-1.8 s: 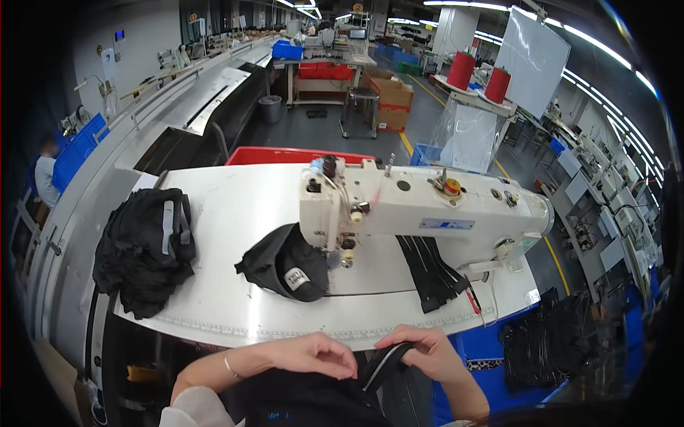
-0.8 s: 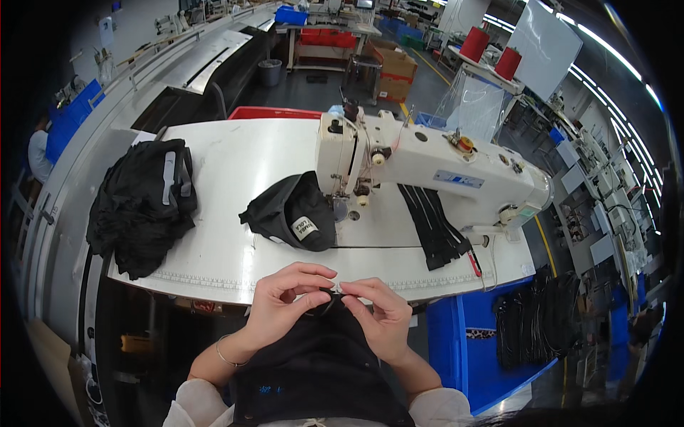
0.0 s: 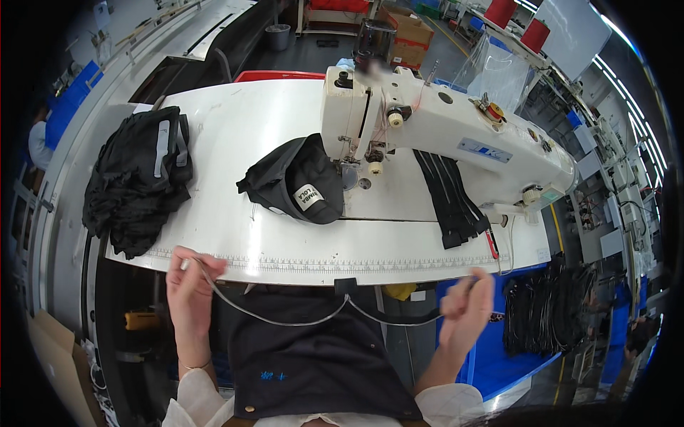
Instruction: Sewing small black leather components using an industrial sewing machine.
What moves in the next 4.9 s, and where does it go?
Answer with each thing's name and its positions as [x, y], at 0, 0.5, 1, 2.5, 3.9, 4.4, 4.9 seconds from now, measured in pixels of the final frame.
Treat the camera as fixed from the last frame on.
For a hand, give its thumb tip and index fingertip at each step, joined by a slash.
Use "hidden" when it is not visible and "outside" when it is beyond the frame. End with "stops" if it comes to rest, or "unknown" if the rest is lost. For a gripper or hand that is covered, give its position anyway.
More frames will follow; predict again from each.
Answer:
black zipper: [345, 296] [350, 284] [347, 239] [335, 244] stops
black fabric pouch with white label: [296, 181] [296, 181] [296, 181] [296, 181] [275, 163] [281, 141] [272, 149]
left hand: [196, 263]/[200, 256] [333, 261]/[345, 259] [322, 203]/[323, 190] [308, 220]/[325, 203] [316, 224]/[328, 209] [317, 204]/[329, 188] [310, 210]/[323, 197]
right hand: [483, 281]/[470, 271] [358, 301]/[350, 290] [360, 221]/[353, 200] [355, 223]/[355, 213] [353, 237]/[336, 220] [358, 220]/[348, 207] [353, 217]/[344, 208]

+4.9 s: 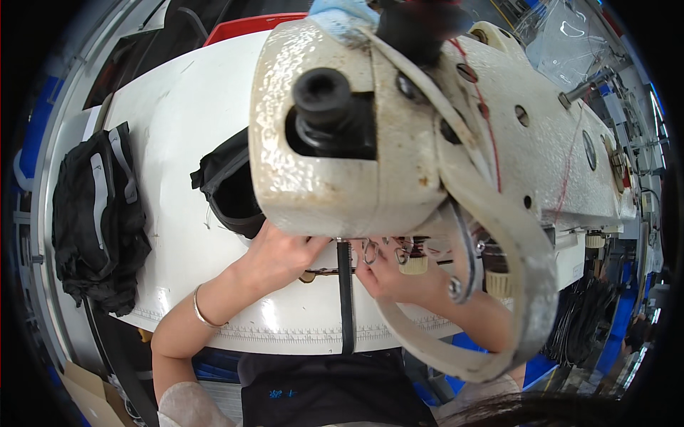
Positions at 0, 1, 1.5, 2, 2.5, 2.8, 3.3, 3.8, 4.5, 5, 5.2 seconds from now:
black zipper: [345, 292] [341, 299] [346, 296] [348, 304] [347, 294] [345, 286] [350, 296] [345, 275] [350, 281] [346, 272] [343, 278]
black fabric pouch with white label: [228, 184] [241, 215] [229, 209] [248, 250] [226, 227] [235, 195] [288, 278] [284, 264] [297, 274] [266, 236] [294, 287]
left hand: [308, 244]/[326, 223] [313, 259]/[323, 242] [304, 263]/[324, 246] [324, 286]/[340, 261] [320, 262]/[338, 246] [314, 242]/[330, 227] [303, 337]/[309, 326] [255, 293]/[273, 281] [321, 348]/[336, 335] [226, 280]/[250, 256] [306, 353]/[324, 337]
right hand: [369, 253]/[356, 240] [361, 258]/[351, 247] [365, 281]/[360, 271] [375, 294]/[370, 280] [367, 277]/[350, 264] [369, 266]/[354, 250] [345, 360]/[336, 330] [362, 356]/[350, 339] [365, 363]/[357, 347] [365, 362]/[360, 347] [362, 367]/[358, 351]

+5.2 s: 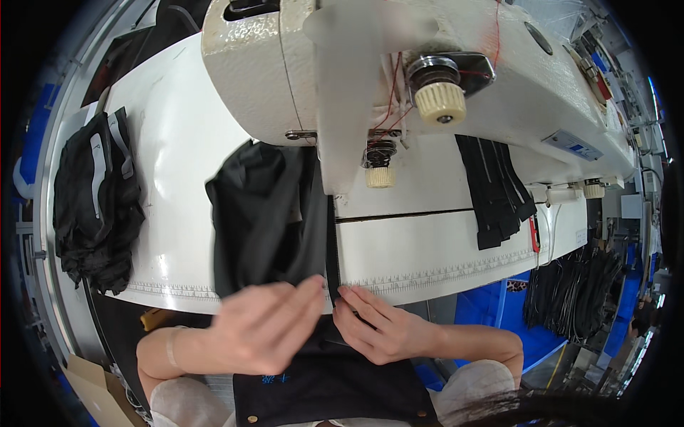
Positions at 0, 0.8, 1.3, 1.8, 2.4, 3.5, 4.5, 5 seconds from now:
black zipper: [331, 235] [331, 219] [324, 185] [358, 225] hidden [371, 263] [294, 270] [285, 270]
black fabric pouch with white label: [269, 217] [275, 219] [273, 216] hidden hidden [235, 106] [198, 221] [197, 206]
left hand: [289, 303]/[306, 282] [318, 305]/[329, 285] [314, 269]/[324, 248] [299, 209]/[318, 188] [292, 210]/[303, 185] [296, 178]/[311, 164] [267, 238]/[257, 200] [293, 202]/[291, 186]
right hand: [354, 330]/[349, 312] [356, 331]/[349, 312] [358, 292]/[351, 273] [350, 231]/[347, 217] [357, 235]/[347, 223] [359, 204]/[352, 195] [295, 198]/[290, 207] [323, 248]/[303, 229]

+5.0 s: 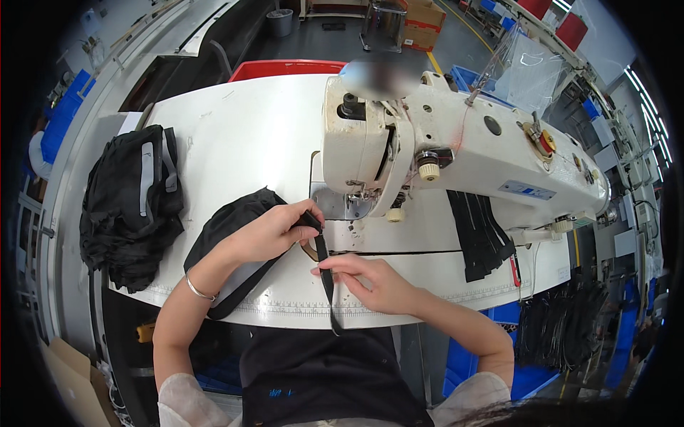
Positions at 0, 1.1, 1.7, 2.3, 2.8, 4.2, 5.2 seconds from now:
black zipper: [326, 272] [350, 246] [352, 299] [352, 299] [352, 299] [356, 227] hidden
black fabric pouch with white label: [237, 230] [259, 186] [263, 195] [256, 184] [275, 201] [254, 199] [233, 233]
left hand: [318, 237]/[317, 225] [311, 221]/[318, 190] [227, 194]/[245, 188] [234, 163]/[241, 155] [316, 245]/[324, 227] [308, 239]/[323, 216] [306, 266]/[323, 241]
right hand: [339, 276]/[325, 259] [362, 287]/[348, 266] [300, 218]/[302, 193] [305, 218]/[301, 202] [297, 275]/[297, 243] [356, 257]/[344, 231] [351, 285]/[362, 278]

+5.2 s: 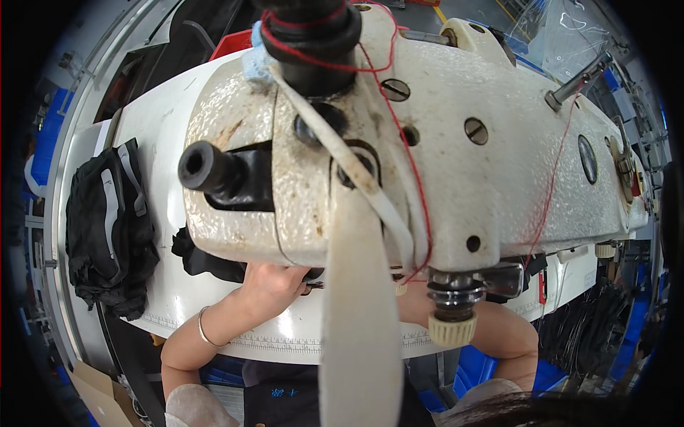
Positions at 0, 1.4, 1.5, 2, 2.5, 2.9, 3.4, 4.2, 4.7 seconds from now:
black zipper: hidden [330, 307] [328, 308] [313, 314] [318, 319] [315, 312] [310, 305] [320, 321] [323, 328]
black fabric pouch with white label: [208, 259] [214, 266] [213, 267] [210, 214] [216, 208] [209, 210] [208, 212] [219, 202] [213, 222]
left hand: [298, 284]/[314, 257] [315, 281]/[327, 259] [314, 281]/[326, 259] [305, 266]/[318, 251] [309, 263]/[321, 248] [309, 265]/[320, 251] [303, 266]/[316, 249] [308, 254]/[314, 244] [295, 264]/[309, 244]
right hand: [351, 303]/[364, 293] [353, 288]/[350, 278] [353, 289]/[350, 279] [348, 280]/[329, 260] [373, 266]/[339, 251] [376, 257]/[346, 247] [374, 256]/[353, 240] [375, 281]/[374, 273] [358, 290]/[353, 276]

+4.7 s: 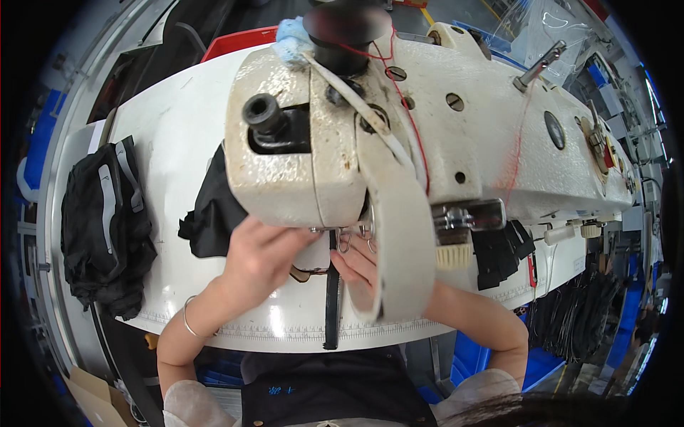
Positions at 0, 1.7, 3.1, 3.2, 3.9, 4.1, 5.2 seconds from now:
black zipper: [332, 288] [340, 274] [343, 267] [344, 267] hidden hidden hidden
black fabric pouch with white label: [214, 211] [284, 268] [283, 264] [283, 265] hidden hidden hidden
left hand: [294, 252]/[307, 231] [310, 351]/[318, 342] [323, 340]/[334, 322] [322, 338]/[333, 323] [308, 268]/[326, 252] [299, 266]/[314, 247] [312, 282]/[326, 266]
right hand: [354, 277]/[349, 263] [360, 332]/[347, 324] [365, 342]/[357, 327] [365, 341]/[357, 327] [355, 281]/[345, 266] [352, 276]/[336, 259] [368, 266]/[353, 248]

